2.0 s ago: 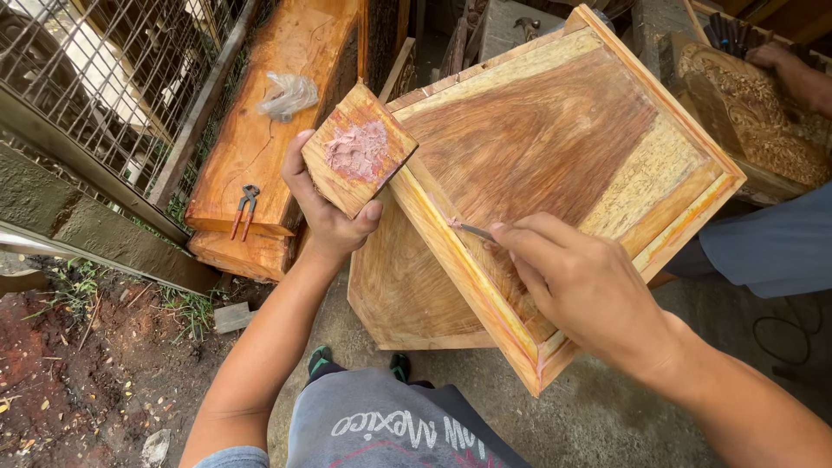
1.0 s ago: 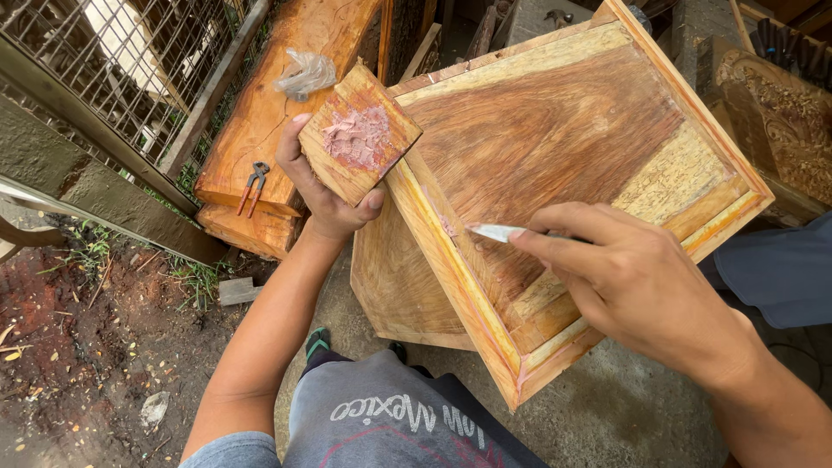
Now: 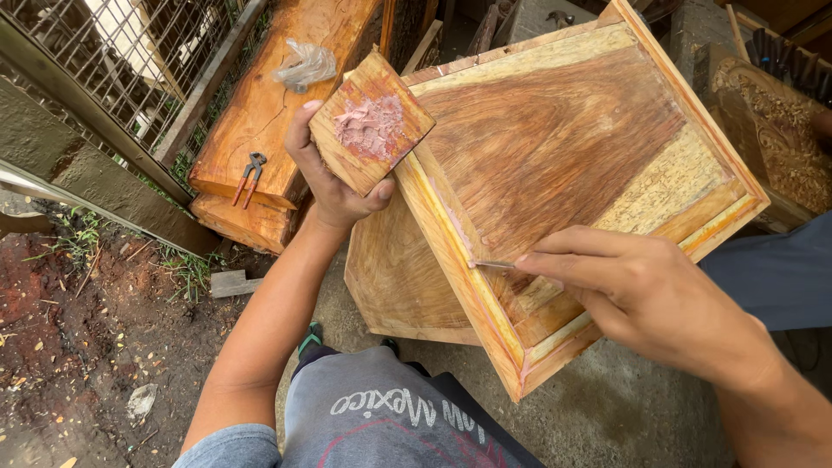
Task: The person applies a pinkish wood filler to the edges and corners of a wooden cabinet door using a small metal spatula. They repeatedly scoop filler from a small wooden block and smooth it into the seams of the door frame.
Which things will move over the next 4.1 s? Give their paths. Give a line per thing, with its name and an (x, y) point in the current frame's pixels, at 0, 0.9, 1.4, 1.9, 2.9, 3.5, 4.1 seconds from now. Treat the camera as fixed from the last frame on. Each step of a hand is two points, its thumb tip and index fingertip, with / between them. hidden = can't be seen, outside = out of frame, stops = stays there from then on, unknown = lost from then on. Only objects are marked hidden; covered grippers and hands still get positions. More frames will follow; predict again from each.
small wooden block with pink filler: (372, 125) (377, 132) (378, 133) (375, 126) (385, 123) (343, 87) (355, 103)
small metal spatula: (501, 265) (445, 163) (481, 213) (494, 202) (519, 183) (498, 160) (433, 131)
left hand: (393, 185)/(310, 109) (397, 191)/(320, 114) (398, 193)/(317, 114) (393, 188)/(314, 107) (404, 183)/(326, 106) (352, 149)/(297, 76) (364, 162)/(307, 89)
right hand: (560, 279)/(518, 252) (504, 182)/(462, 163) (536, 231)/(494, 208) (596, 274)/(541, 254) (545, 188)/(525, 170) (515, 177)/(510, 154) (457, 142)/(439, 123)

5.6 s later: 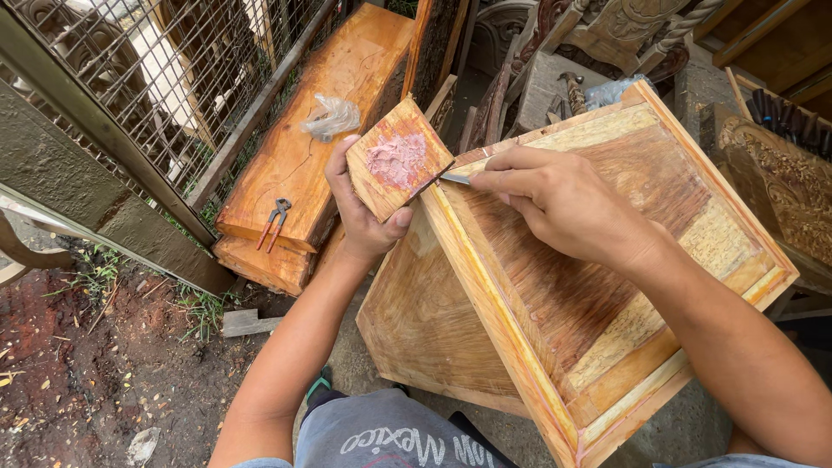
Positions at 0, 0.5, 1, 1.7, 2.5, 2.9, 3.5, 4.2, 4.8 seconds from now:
small metal spatula: (460, 179) (491, 193) (470, 207) (469, 205) (486, 212) (495, 241) (479, 186) (478, 217) (507, 257)
right hand: (507, 197)/(478, 180) (540, 219)/(505, 199) (514, 237)/(489, 213) (516, 224)/(484, 206) (526, 238)/(498, 218) (533, 267)/(504, 248) (521, 206)/(495, 184) (543, 230)/(494, 217) (557, 259)/(521, 244)

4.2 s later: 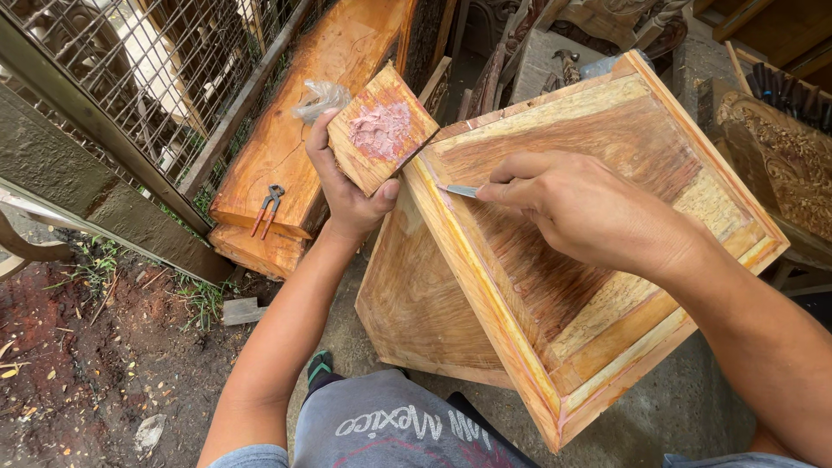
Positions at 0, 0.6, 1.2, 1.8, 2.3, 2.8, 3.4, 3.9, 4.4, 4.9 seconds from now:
small wooden block with pink filler: (382, 130) (376, 126) (376, 130) (375, 129) (380, 127) (383, 125) (380, 120) (375, 111) (386, 94) (393, 80)
small metal spatula: (467, 191) (497, 231) (459, 152) (485, 193) (463, 135) (461, 148) (490, 162) (547, 282) (610, 349) (664, 430)
left hand: (399, 184)/(329, 113) (394, 182)/(326, 109) (392, 183)/(327, 115) (391, 182)/(325, 112) (392, 178)/(330, 109) (397, 178)/(332, 109) (394, 175)/(330, 105) (389, 165)/(326, 96) (399, 156)/(335, 78) (396, 147)/(331, 76)
right hand: (533, 202)/(483, 191) (548, 231)/(512, 218) (485, 145)/(463, 135) (508, 191)/(487, 181) (490, 136)/(473, 124) (483, 143)/(460, 131) (513, 165)/(494, 152) (571, 282)/(542, 268) (661, 351)/(632, 322) (664, 439)/(666, 431)

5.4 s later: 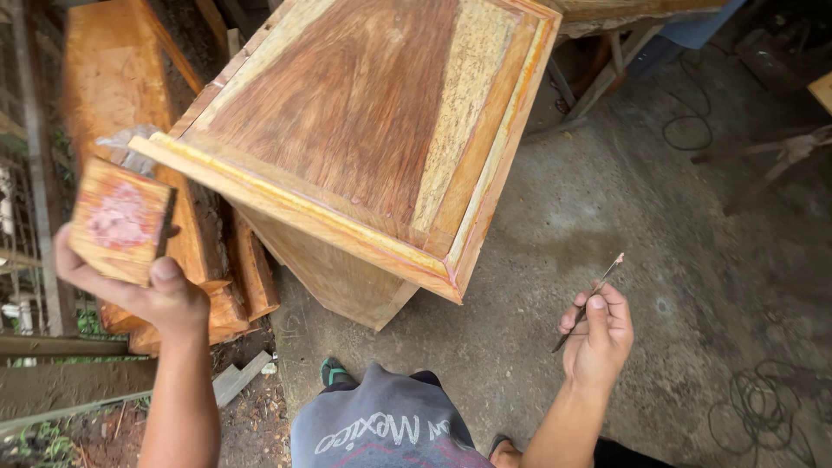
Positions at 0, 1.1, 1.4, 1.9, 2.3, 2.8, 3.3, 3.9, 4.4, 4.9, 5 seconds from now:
small wooden block with pink filler: (122, 221) (453, 348) (514, 333) (558, 252) (534, 440) (541, 337) (526, 323) (527, 331) (528, 343) stops
small metal spatula: (591, 298) (498, 377) (552, 356) (653, 205) (551, 110) (494, 246) (441, 335) (435, 356) (446, 309) (429, 342) (441, 351)
left hand: (164, 271)/(76, 237) (465, 391)/(425, 344) (522, 367)/(486, 319) (574, 283)/(531, 253) (561, 391)/outside (559, 345)/(527, 362) (556, 330)/(498, 350) (560, 340)/(495, 354) (561, 349)/(496, 367) stops
right hand: (598, 299)/(597, 287) (524, 398)/(517, 382) (572, 372)/(568, 354) (659, 207)/(660, 194) (558, 101)/(550, 120) (516, 227)/(493, 233) (452, 300)/(432, 321) (452, 295)/(430, 329) (459, 255)/(450, 301) (447, 296)/(423, 325) (453, 303)/(430, 333)

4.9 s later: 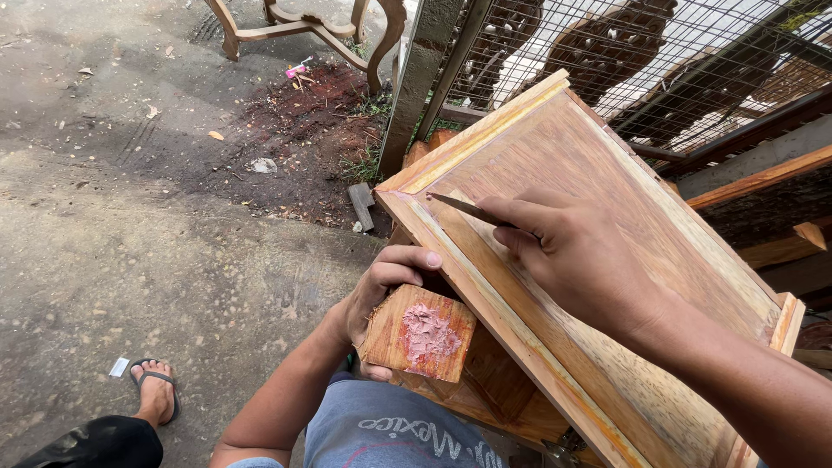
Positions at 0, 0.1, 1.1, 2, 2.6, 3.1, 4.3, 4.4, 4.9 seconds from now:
small metal spatula: (472, 211) (464, 213) (494, 246) (476, 239) (503, 246) (505, 261) (518, 265) (516, 266) (462, 196)
right hand: (503, 237)/(486, 211) (500, 233)/(481, 209) (531, 271)/(492, 258) (523, 274)/(487, 245) (549, 277)/(524, 250) (550, 297)/(509, 269) (553, 293)/(532, 268) (555, 302)/(529, 274) (514, 216)/(480, 197)

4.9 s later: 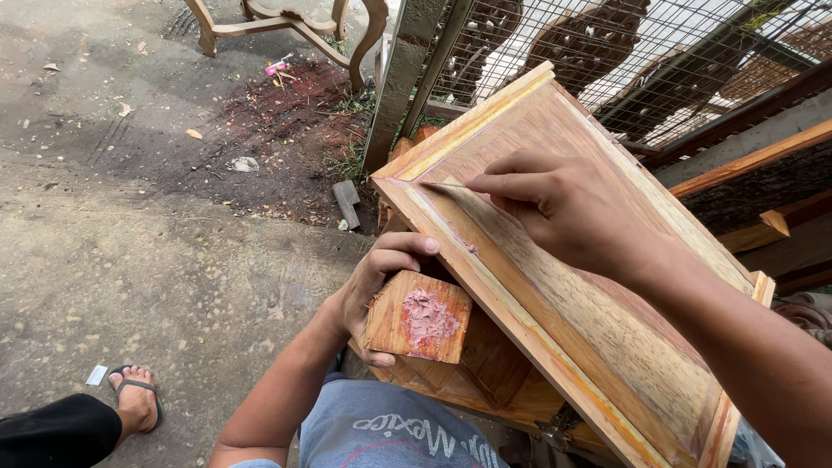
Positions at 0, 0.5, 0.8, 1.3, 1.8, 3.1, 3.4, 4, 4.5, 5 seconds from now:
small wooden block with pink filler: (419, 317) (414, 316) (409, 314) (405, 311) (405, 307) (410, 314) (409, 310) (407, 311) (409, 312) (385, 294)
small metal spatula: (451, 185) (457, 204) (489, 240) (528, 256) (519, 262) (476, 231) (522, 277) (537, 270) (494, 224) (507, 216)
left hand: (394, 366)/(414, 268) (389, 370)/(410, 267) (382, 364)/(406, 266) (377, 362)/(402, 262) (379, 360)/(403, 256) (383, 369)/(406, 266) (382, 365)/(404, 265) (379, 367)/(403, 266) (380, 366)/(406, 266) (418, 295)/(419, 205)
right hand: (502, 203)/(468, 185) (519, 215)/(472, 205) (570, 254)/(498, 240) (574, 279)/(528, 259) (542, 295)/(508, 271) (541, 244)/(487, 226) (587, 279)/(539, 266) (568, 263)/(533, 251) (534, 223)/(505, 212) (520, 220)/(522, 221)

